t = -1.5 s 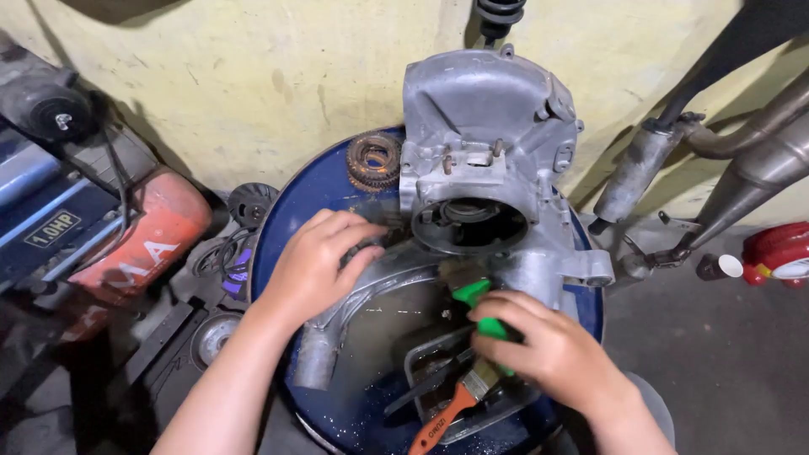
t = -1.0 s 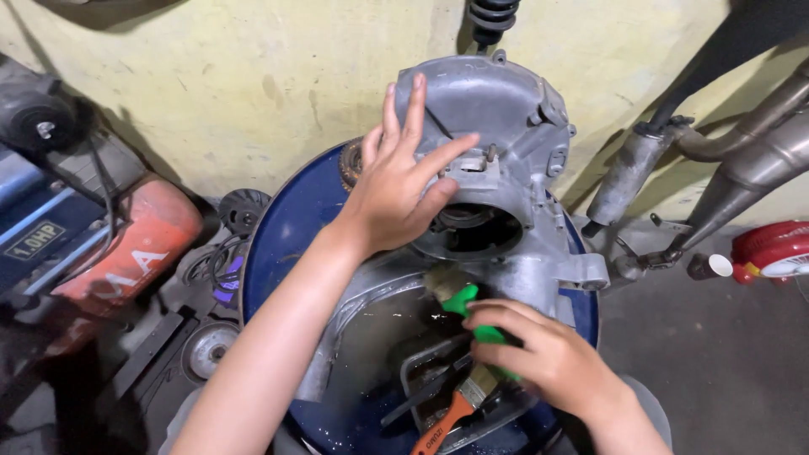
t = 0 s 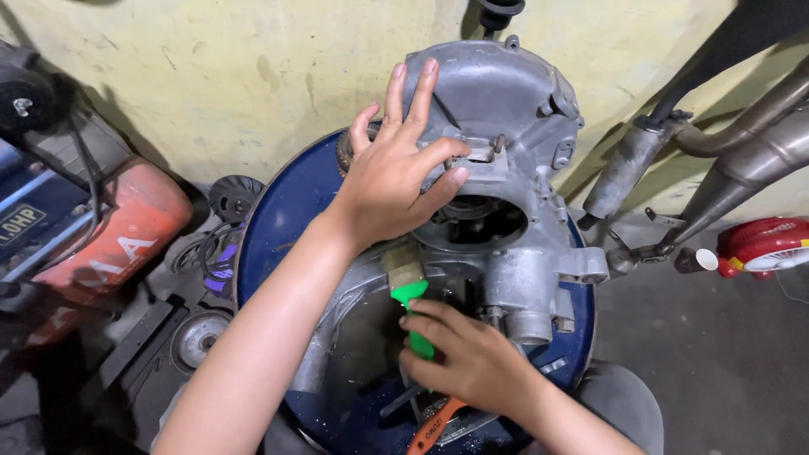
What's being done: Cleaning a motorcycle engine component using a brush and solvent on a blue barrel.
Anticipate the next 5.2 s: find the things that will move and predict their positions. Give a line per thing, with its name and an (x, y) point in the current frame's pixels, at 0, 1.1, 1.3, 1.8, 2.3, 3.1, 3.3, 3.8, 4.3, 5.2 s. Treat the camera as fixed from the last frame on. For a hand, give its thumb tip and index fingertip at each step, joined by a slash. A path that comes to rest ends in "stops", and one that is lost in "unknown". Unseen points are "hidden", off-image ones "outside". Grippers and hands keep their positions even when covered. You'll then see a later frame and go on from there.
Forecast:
green-handled paintbrush: (415, 308) (413, 287) (378, 320) (558, 286) (647, 225) (610, 165) (636, 178) (625, 185) (665, 223) (638, 259)
right hand: (411, 348)/(407, 354) (438, 321)/(414, 317) (418, 347)/(386, 356) (567, 300)/(580, 282) (704, 227)/(735, 218) (638, 165)/(674, 169) (666, 170)/(707, 170) (636, 186)/(680, 177) (688, 233)/(737, 222) (651, 269)/(679, 244)

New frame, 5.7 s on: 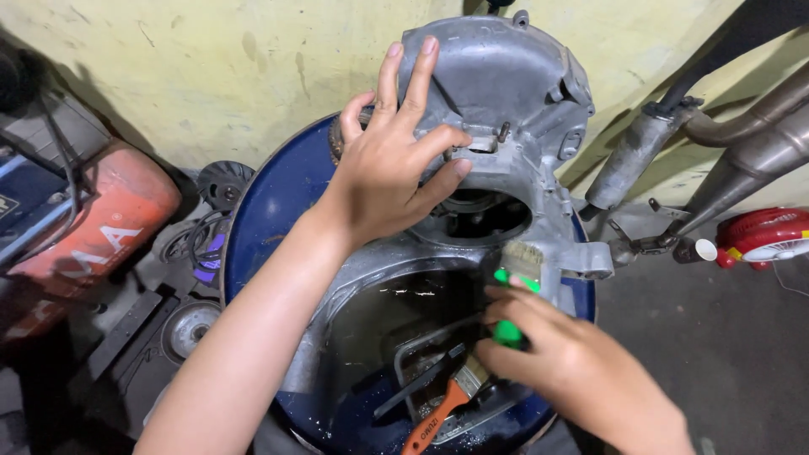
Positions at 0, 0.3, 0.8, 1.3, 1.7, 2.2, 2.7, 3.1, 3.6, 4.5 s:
green-handled paintbrush: (513, 301) (460, 319) (478, 310) (417, 312) (411, 291) (483, 311) (577, 303) (570, 311) (546, 344) (530, 328)
right hand: (506, 362)/(489, 349) (440, 372)/(444, 375) (466, 363)/(471, 364) (414, 363)/(424, 370) (416, 345)/(414, 335) (483, 362)/(469, 360) (608, 343)/(598, 357) (601, 338)/(586, 346) (573, 386)/(557, 383) (553, 377)/(536, 355)

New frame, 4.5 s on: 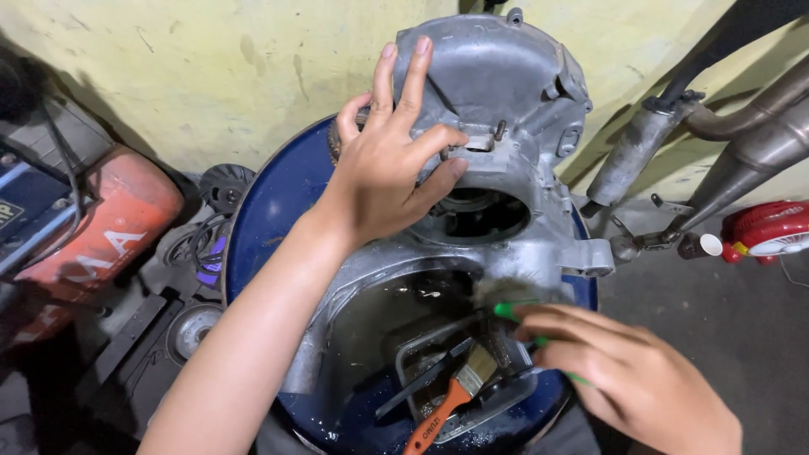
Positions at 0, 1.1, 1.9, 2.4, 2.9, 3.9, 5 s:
green-handled paintbrush: (528, 326) (457, 310) (436, 309) (425, 294) (634, 267) (641, 240) (626, 287)
right hand: (553, 375)/(535, 353) (450, 354)/(437, 352) (437, 360)/(429, 362) (455, 332)/(427, 340) (655, 274)/(694, 272) (647, 250)/(700, 243) (623, 303)/(647, 273)

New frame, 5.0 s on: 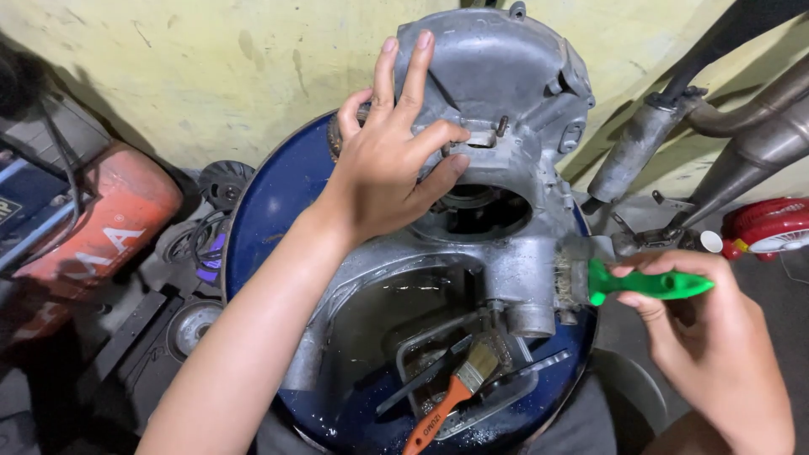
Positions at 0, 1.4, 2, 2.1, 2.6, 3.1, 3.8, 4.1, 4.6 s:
green-handled paintbrush: (629, 283) (463, 313) (430, 312) (421, 320) (445, 307) (478, 308) (419, 287) (419, 281) (460, 297)
right hand: (627, 299)/(651, 269) (451, 336)/(423, 333) (414, 347)/(399, 353) (409, 354)/(407, 370) (435, 351)/(435, 351) (474, 354)/(460, 349) (467, 335)/(434, 337) (474, 329)/(442, 330) (512, 354)/(481, 360)

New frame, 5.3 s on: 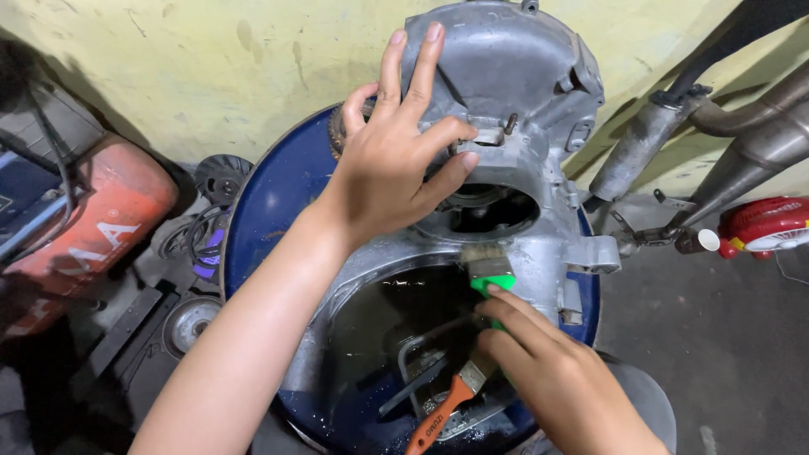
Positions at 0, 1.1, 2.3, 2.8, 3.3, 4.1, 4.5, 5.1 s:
green-handled paintbrush: (496, 303) (500, 314) (545, 302) (459, 308) (495, 307) (526, 303) (615, 269) (601, 262)
right hand: (481, 377)/(477, 351) (502, 362)/(480, 340) (568, 335)/(537, 326) (446, 337)/(435, 338) (505, 331)/(475, 333) (543, 337)/(519, 319) (621, 269)/(653, 251) (606, 264)/(634, 242)

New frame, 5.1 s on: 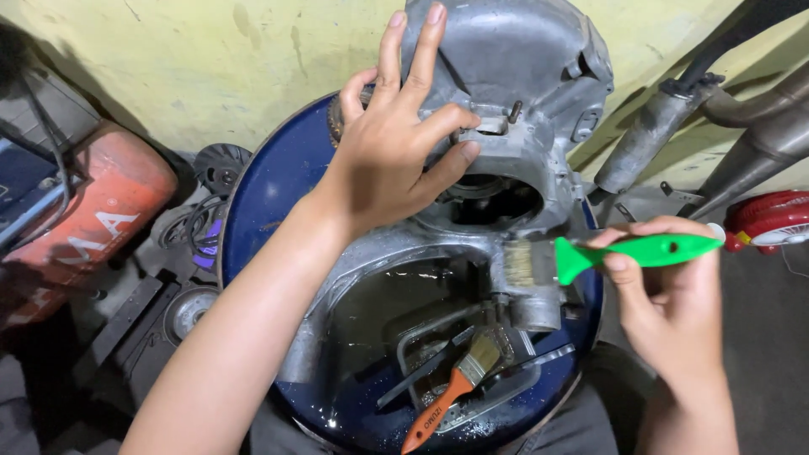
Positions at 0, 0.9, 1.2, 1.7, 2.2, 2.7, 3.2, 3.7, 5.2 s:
green-handled paintbrush: (607, 255) (541, 325) (523, 306) (517, 314) (538, 300) (538, 300) (518, 302) (451, 306) (631, 250)
right hand: (612, 258)/(641, 235) (542, 360)/(520, 334) (510, 350)/(492, 337) (473, 408)/(474, 359) (521, 365)/(512, 367) (530, 367)/(516, 360) (509, 352)/(498, 347) (446, 361)/(439, 339) (647, 250)/(687, 232)

